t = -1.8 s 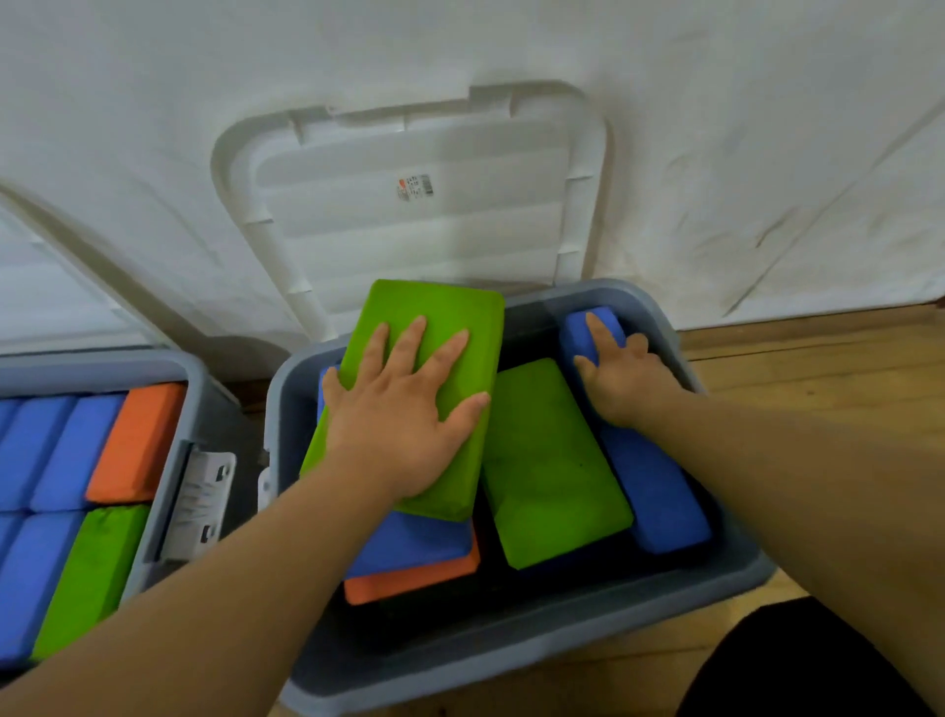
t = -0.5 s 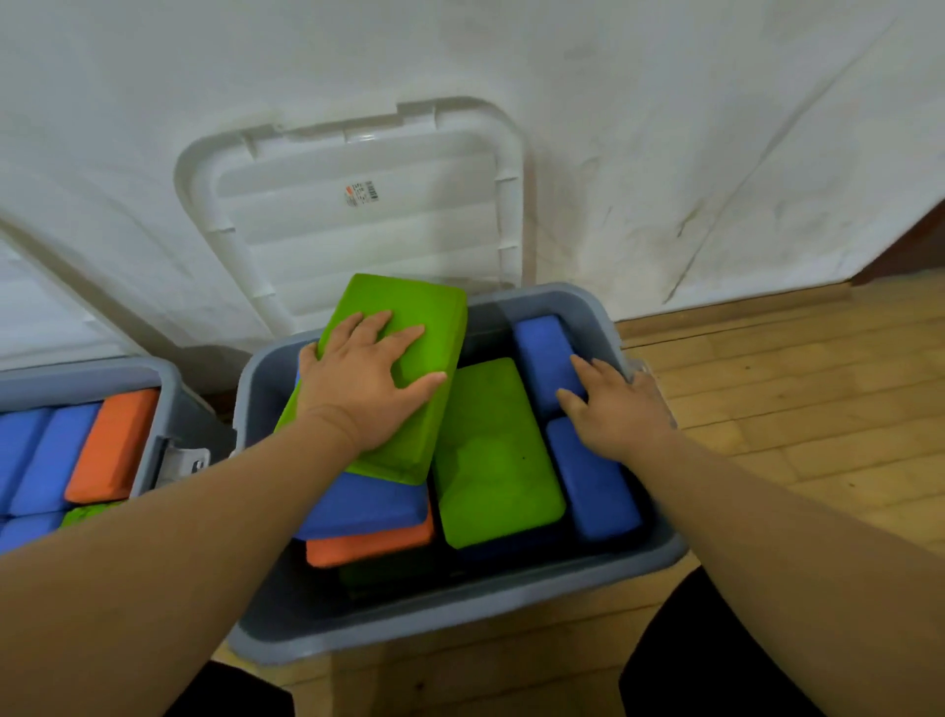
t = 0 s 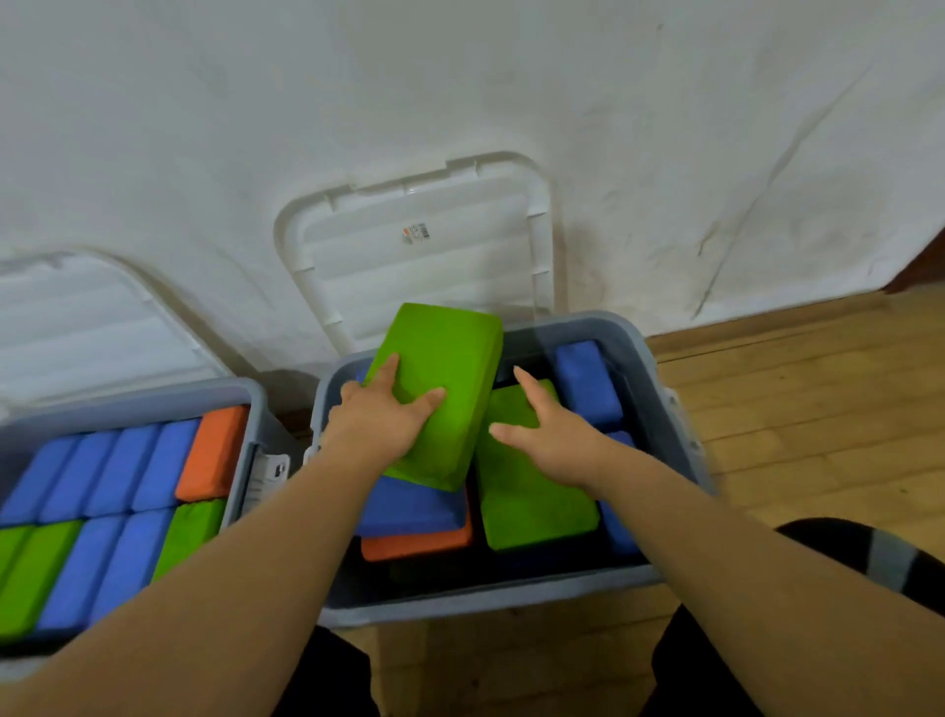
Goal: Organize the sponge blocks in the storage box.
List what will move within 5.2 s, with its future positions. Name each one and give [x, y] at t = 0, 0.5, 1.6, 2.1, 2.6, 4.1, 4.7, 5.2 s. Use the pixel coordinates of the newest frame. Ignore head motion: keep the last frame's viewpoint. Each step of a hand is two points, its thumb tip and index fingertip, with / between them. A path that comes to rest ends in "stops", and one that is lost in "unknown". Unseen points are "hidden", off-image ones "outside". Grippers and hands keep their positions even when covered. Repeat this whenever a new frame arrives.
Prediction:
green sponge block: [431, 387] [325, 395] [262, 451] [267, 525] stops
blue sponge block: [411, 506] [411, 506] [353, 444] [188, 431] [217, 424] [267, 456] stops
orange sponge block: [418, 543] [418, 543] [418, 543] [418, 543] [381, 480] [182, 381] [186, 382] [193, 383]
orange sponge block: hidden hidden hidden hidden [422, 420] [420, 475] [393, 466] [405, 441]
left hand: [445, 387]/[391, 354] [309, 436]/[260, 400] [257, 487]/[231, 445] [214, 431]/[208, 376] [250, 444]/[234, 397] [234, 396]/[221, 341] stops
right hand: [494, 426]/[515, 367] [359, 435]/[363, 357] [378, 451]/[399, 378] [300, 383]/[328, 349] [367, 494]/[413, 428] [405, 486]/[437, 454] [379, 481]/[423, 437] [421, 425]/[415, 380]

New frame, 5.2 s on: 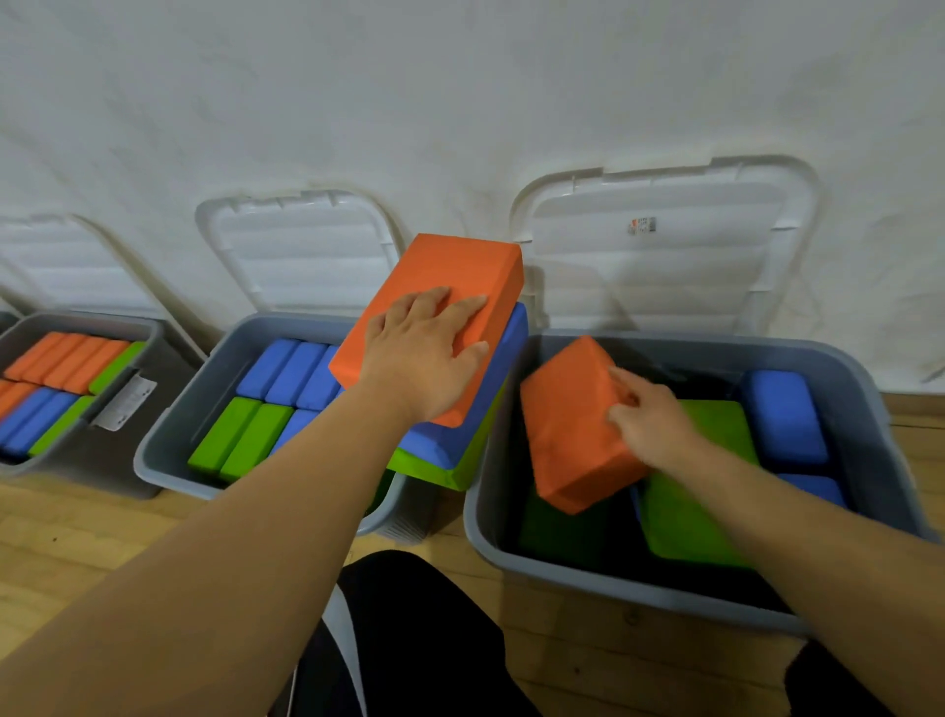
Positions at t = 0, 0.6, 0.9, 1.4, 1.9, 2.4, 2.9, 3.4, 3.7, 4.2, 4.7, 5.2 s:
orange sponge block: [580, 424] [722, 409] [717, 408] [720, 415] [712, 411] [712, 411] [712, 411] [712, 411] [712, 411] [709, 413] [710, 416] [673, 386]
green sponge block: [564, 529] [564, 529] [564, 529] [564, 529] [564, 529] [557, 491] [552, 496] [543, 504] [526, 522] [544, 513] [536, 500] [538, 496]
left hand: [480, 341]/[477, 292] [724, 458]/[693, 403] [716, 463]/[689, 406] [702, 460]/[667, 398] [573, 512]/[567, 471] [540, 537]/[543, 516] [533, 529]/[534, 512] [521, 519]/[517, 472] [527, 519]/[524, 470] [586, 517]/[574, 458] [564, 498]/[557, 444] [564, 481]/[561, 441]
right hand: [609, 414]/[608, 369] [774, 444]/[772, 386] [759, 454]/[765, 390] [749, 440]/[759, 390] [594, 430]/[593, 388] [557, 476]/[577, 424] [551, 462]/[560, 410] [537, 468]/[553, 409] [551, 496]/[555, 437] [633, 500]/[635, 409] [666, 501]/[642, 423] [634, 437]/[618, 397]

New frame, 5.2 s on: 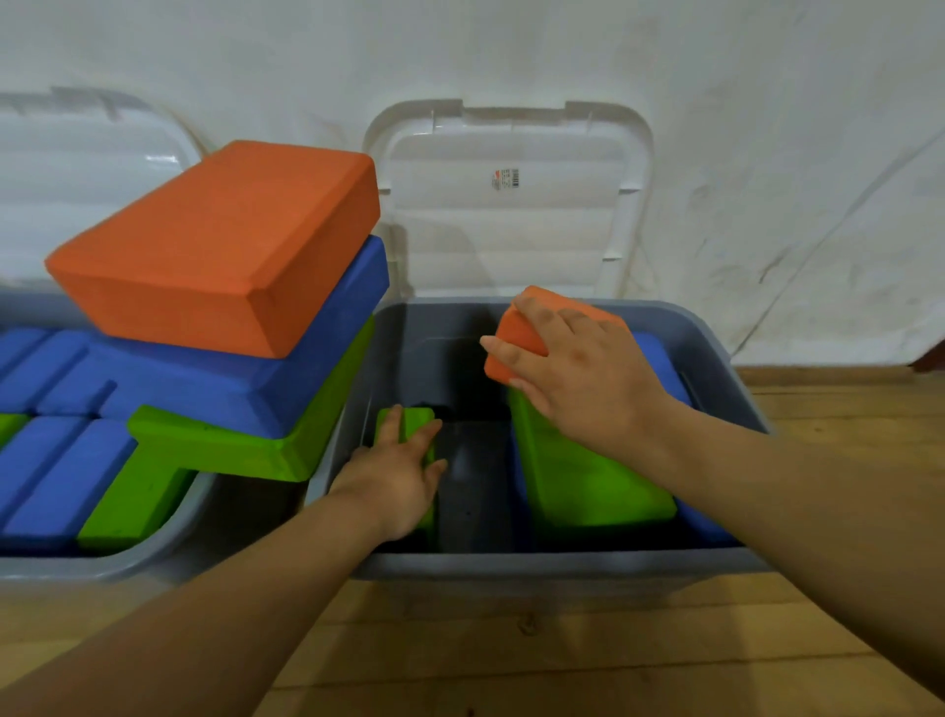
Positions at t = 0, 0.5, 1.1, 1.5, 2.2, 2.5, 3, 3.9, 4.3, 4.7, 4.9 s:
orange sponge block: [549, 334] [493, 323] [484, 482] [476, 479] stops
green sponge block: [408, 466] [408, 465] [408, 461] [395, 456] [400, 456] [399, 455] [397, 453] [410, 443] [397, 449] stops
green sponge block: [588, 473] [588, 473] [588, 473] [589, 440] [561, 397] [560, 398] [559, 386] [507, 260] [466, 289] [430, 314] [428, 309]
left hand: [440, 459]/[434, 416] [421, 453]/[422, 410] [414, 457]/[421, 410] [469, 469]/[451, 406] [476, 475]/[487, 435] [476, 480]/[489, 437] [473, 483]/[484, 436] [470, 482]/[459, 418] [468, 491]/[455, 427] [462, 498]/[453, 433] [459, 501]/[454, 436]
right hand: [517, 378]/[496, 336] [504, 277]/[532, 197] [464, 443]/[465, 406] [517, 511]/[493, 398] [556, 421]/[534, 376] [557, 429]/[542, 379] [588, 446]/[538, 375] [514, 268]/[501, 189] [470, 233]/[494, 191] [421, 240]/[451, 216] [441, 248]/[443, 215]

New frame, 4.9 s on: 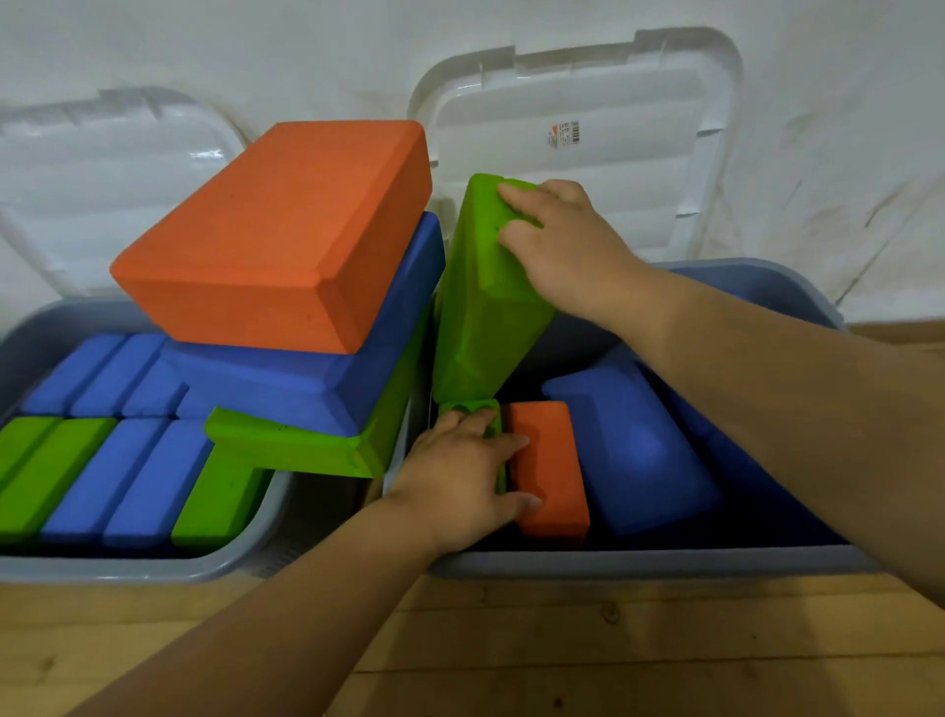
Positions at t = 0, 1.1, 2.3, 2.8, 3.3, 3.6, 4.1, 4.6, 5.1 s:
green sponge block: [472, 446] [478, 448] [488, 506] stops
green sponge block: [490, 288] [470, 292] [478, 289] [476, 295] [476, 297] [475, 301] [475, 300] [478, 303] [478, 312]
blue sponge block: [631, 448] [631, 448] [625, 445] [679, 351] [667, 348] [657, 375] [668, 284] [659, 285] [552, 350]
left hand: [540, 494]/[528, 423] [540, 495]/[529, 418] [545, 397]/[506, 289] [539, 395]/[508, 298] [540, 392]/[506, 302] [536, 391]/[505, 306] [527, 395]/[499, 312] [521, 397]/[502, 313] [507, 406]/[493, 333]
right hand: [506, 219]/[504, 181] [471, 254]/[467, 235] [604, 431]/[648, 371] [632, 313]/[677, 223] [630, 315]/[675, 214] [623, 367]/[647, 266] [628, 251]/[642, 176] [561, 271]/[602, 210] [570, 381]/[550, 338]

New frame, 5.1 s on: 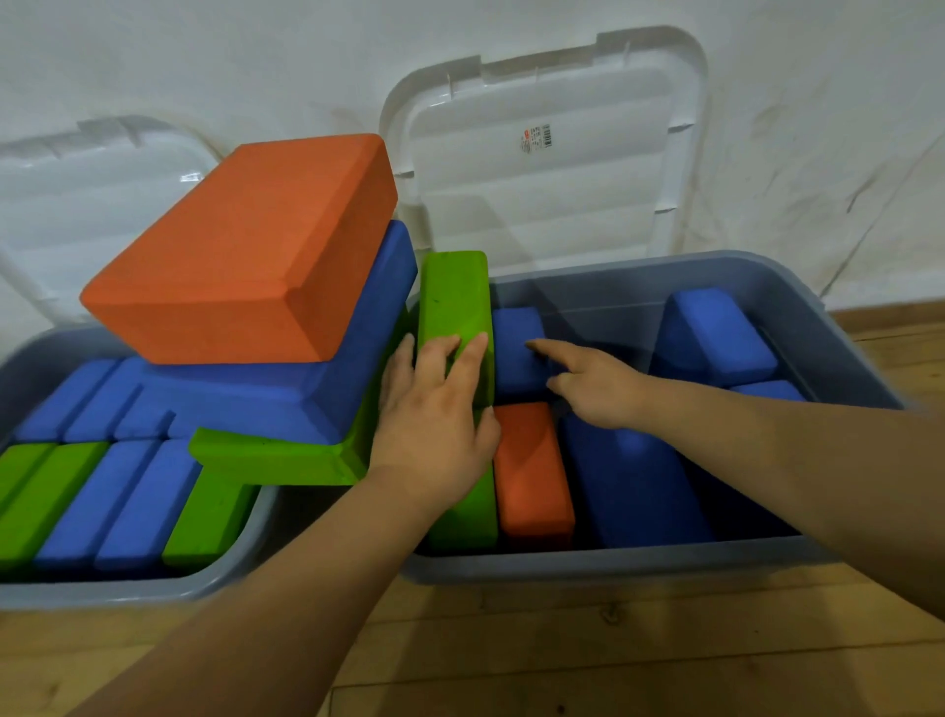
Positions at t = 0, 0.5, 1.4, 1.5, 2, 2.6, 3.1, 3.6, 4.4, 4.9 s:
orange sponge block: [532, 472] [532, 472] [532, 472] [532, 472] [532, 472] [532, 472] [532, 472] [532, 472] [532, 472] [555, 469]
blue sponge block: [518, 352] [527, 345] [555, 341] [555, 341] [555, 341] [555, 341] [555, 341] [555, 341] [535, 353] [553, 353]
blue sponge block: [632, 480] [632, 480] [632, 480] [635, 469] [645, 472] [657, 454] [617, 452] [607, 464] [609, 468] [635, 467]
left hand: [488, 410]/[471, 337] [498, 392]/[469, 356] [505, 398]/[491, 348] [502, 400]/[487, 349] [507, 408]/[491, 354] [505, 399]/[487, 356] [499, 374]/[485, 321] [503, 371]/[475, 308] [484, 370]/[481, 332] [496, 371]/[495, 330]
right hand: [554, 381]/[533, 340] [547, 375]/[544, 325] [588, 437]/[588, 378] [589, 449]/[587, 393] [601, 437]/[611, 342] [618, 432]/[585, 370] [566, 422]/[581, 337] [570, 438]/[549, 352] [543, 417]/[542, 362] [569, 414]/[569, 362]

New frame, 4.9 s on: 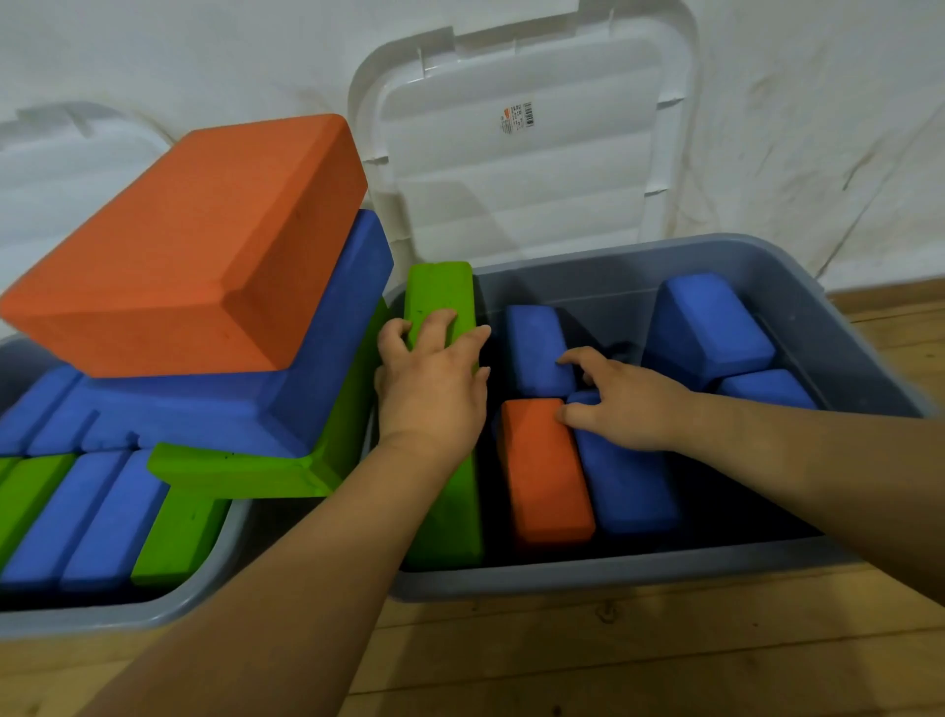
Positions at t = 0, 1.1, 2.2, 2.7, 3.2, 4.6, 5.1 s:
blue sponge block: [263, 396] [263, 396] [263, 396] [272, 328] [264, 300] [523, 220] [646, 244]
orange sponge block: [196, 248] [196, 248] [255, 187] [346, 5] [409, 77] [699, 434] [699, 434]
green sponge block: [440, 313] [448, 308] [453, 353] [453, 353] [453, 353] [453, 353] [453, 312]
blue sponge block: [537, 350] [520, 353] stops
left hand: [481, 368]/[478, 325] [505, 367]/[485, 295] [169, 151]/[136, 132] [236, 306]/[176, 275] [221, 283]/[169, 220] [485, 241]/[427, 200] [502, 351]/[475, 302]
right hand: [559, 410]/[558, 355] [547, 369]/[548, 299] [261, 192]/[305, 121] [408, 166]/outside [458, 206]/[512, 37] [590, 286]/[612, 225] [662, 217]/[722, 107]

